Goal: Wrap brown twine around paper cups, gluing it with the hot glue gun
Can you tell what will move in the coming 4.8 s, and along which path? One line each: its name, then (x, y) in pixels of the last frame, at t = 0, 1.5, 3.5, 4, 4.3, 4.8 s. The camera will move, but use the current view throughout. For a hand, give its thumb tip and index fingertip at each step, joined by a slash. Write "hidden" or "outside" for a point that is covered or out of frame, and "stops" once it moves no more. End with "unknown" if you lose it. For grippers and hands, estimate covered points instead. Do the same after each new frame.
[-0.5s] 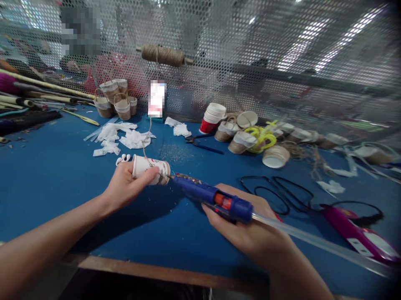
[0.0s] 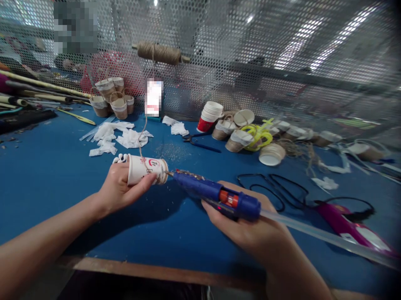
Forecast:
white printed paper cup: (148, 171) (148, 170) (152, 178) (150, 174) (149, 173) (148, 169)
left hand: (154, 174)/(150, 185) (154, 171)/(155, 177) (158, 189)/(154, 193) (155, 182)/(154, 189) (154, 178)/(151, 189) (153, 173)/(154, 179)

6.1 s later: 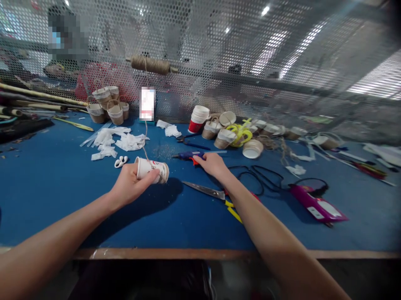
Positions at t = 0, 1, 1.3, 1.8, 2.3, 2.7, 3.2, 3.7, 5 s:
white printed paper cup: (152, 171) (159, 184) (159, 184) (161, 185) (161, 186) (160, 185) (159, 186) (153, 175) (156, 175)
brown twine strand: (145, 148) (186, 146) (187, 147) (181, 149) (177, 153) (175, 155) (172, 155) (159, 152) (161, 153)
left hand: (157, 171)/(158, 177) (166, 178)/(166, 184) (166, 178)/(163, 186) (168, 186)/(168, 191) (166, 190)/(164, 197) (164, 190)/(162, 198) (164, 192)/(159, 203) (160, 168)/(160, 171) (163, 180)/(166, 179)
right hand: (191, 156)/(204, 164) (180, 156)/(180, 158) (180, 156)/(180, 159) (175, 158)/(177, 161) (172, 163)/(174, 167) (171, 165)/(172, 168) (169, 168)/(170, 171) (173, 166)/(175, 173) (172, 174)/(172, 175)

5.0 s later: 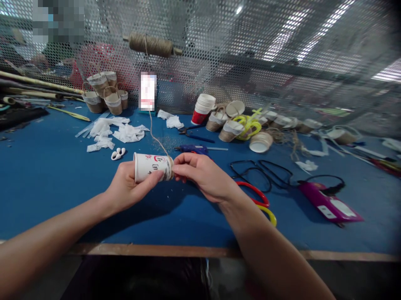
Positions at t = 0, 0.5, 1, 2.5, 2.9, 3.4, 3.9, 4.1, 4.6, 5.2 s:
white printed paper cup: (154, 168) (152, 167) (158, 173) (150, 162) stops
blue hot glue gun: (195, 151) (195, 151) (195, 151) (207, 154) (208, 162) (208, 167) (208, 168) stops
brown twine strand: (160, 144) (158, 142) (152, 142) (140, 138) stops
left hand: (161, 174)/(164, 173) (157, 157)/(159, 162) (162, 172)/(163, 182) (154, 156)/(155, 165) (154, 158)/(156, 168) (154, 159)/(157, 168) (155, 160)/(158, 169) (155, 160)/(157, 169) (153, 158)/(151, 171) (154, 159)/(152, 172)
right hand: (171, 168)/(171, 169) (170, 174)/(173, 174) (170, 159)/(157, 162) (192, 167)/(195, 168) (195, 173)/(204, 180) (197, 175)/(198, 178) (198, 176)/(204, 183) (200, 177)/(206, 183) unknown

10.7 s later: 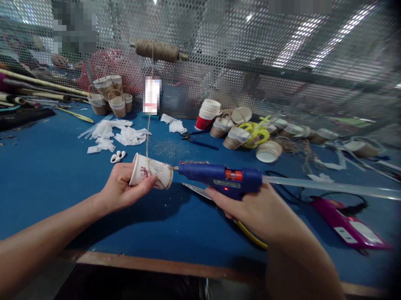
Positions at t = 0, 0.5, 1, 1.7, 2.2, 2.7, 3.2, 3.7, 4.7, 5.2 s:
white printed paper cup: (152, 172) (151, 170) (151, 168) (151, 169) (155, 175) (155, 179) (156, 182) (156, 182) (157, 175) (154, 177)
blue hot glue gun: (224, 178) (221, 180) (218, 182) (204, 150) (209, 159) stops
brown twine strand: (147, 145) (144, 144) (143, 141) (142, 139) (153, 138) (178, 139) (177, 143) (176, 145) (174, 147) (169, 147)
left hand: (155, 177)/(150, 192) (155, 173)/(155, 183) (155, 169)/(155, 182) (154, 169)/(155, 179) (158, 176)/(156, 186) (161, 177)/(161, 181) (162, 184)/(162, 187) (161, 188)/(159, 195) (160, 179)/(164, 173) (160, 178)/(162, 175)

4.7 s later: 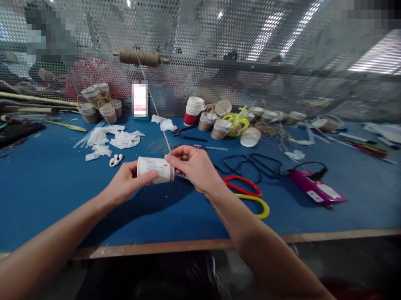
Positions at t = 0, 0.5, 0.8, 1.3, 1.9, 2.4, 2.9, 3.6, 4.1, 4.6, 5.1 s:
white printed paper cup: (155, 170) (153, 172) (154, 172) (152, 172) (149, 171) (152, 173) (156, 187) (149, 171) (153, 174) (153, 176) (148, 171)
brown twine strand: (167, 143) (163, 144) (163, 145) (160, 145) (155, 144) (153, 124) (150, 141) stops
left hand: (158, 173)/(162, 168) (158, 172)/(160, 170) (158, 174)/(160, 173) (158, 172)/(160, 169) (157, 167)/(155, 169) (160, 172)/(158, 174) (164, 185)/(163, 189) (157, 166)/(158, 165) (160, 174)/(160, 179) (161, 177)/(158, 184) (155, 167)/(156, 171)
right hand: (163, 157)/(169, 158) (163, 160)/(166, 163) (162, 160)/(166, 163) (160, 165)/(165, 161) (164, 151)/(167, 150) (145, 93)/(146, 99) (159, 173)/(156, 178) (175, 149)/(176, 158) (171, 166)/(155, 164) (168, 172)/(152, 163) unknown

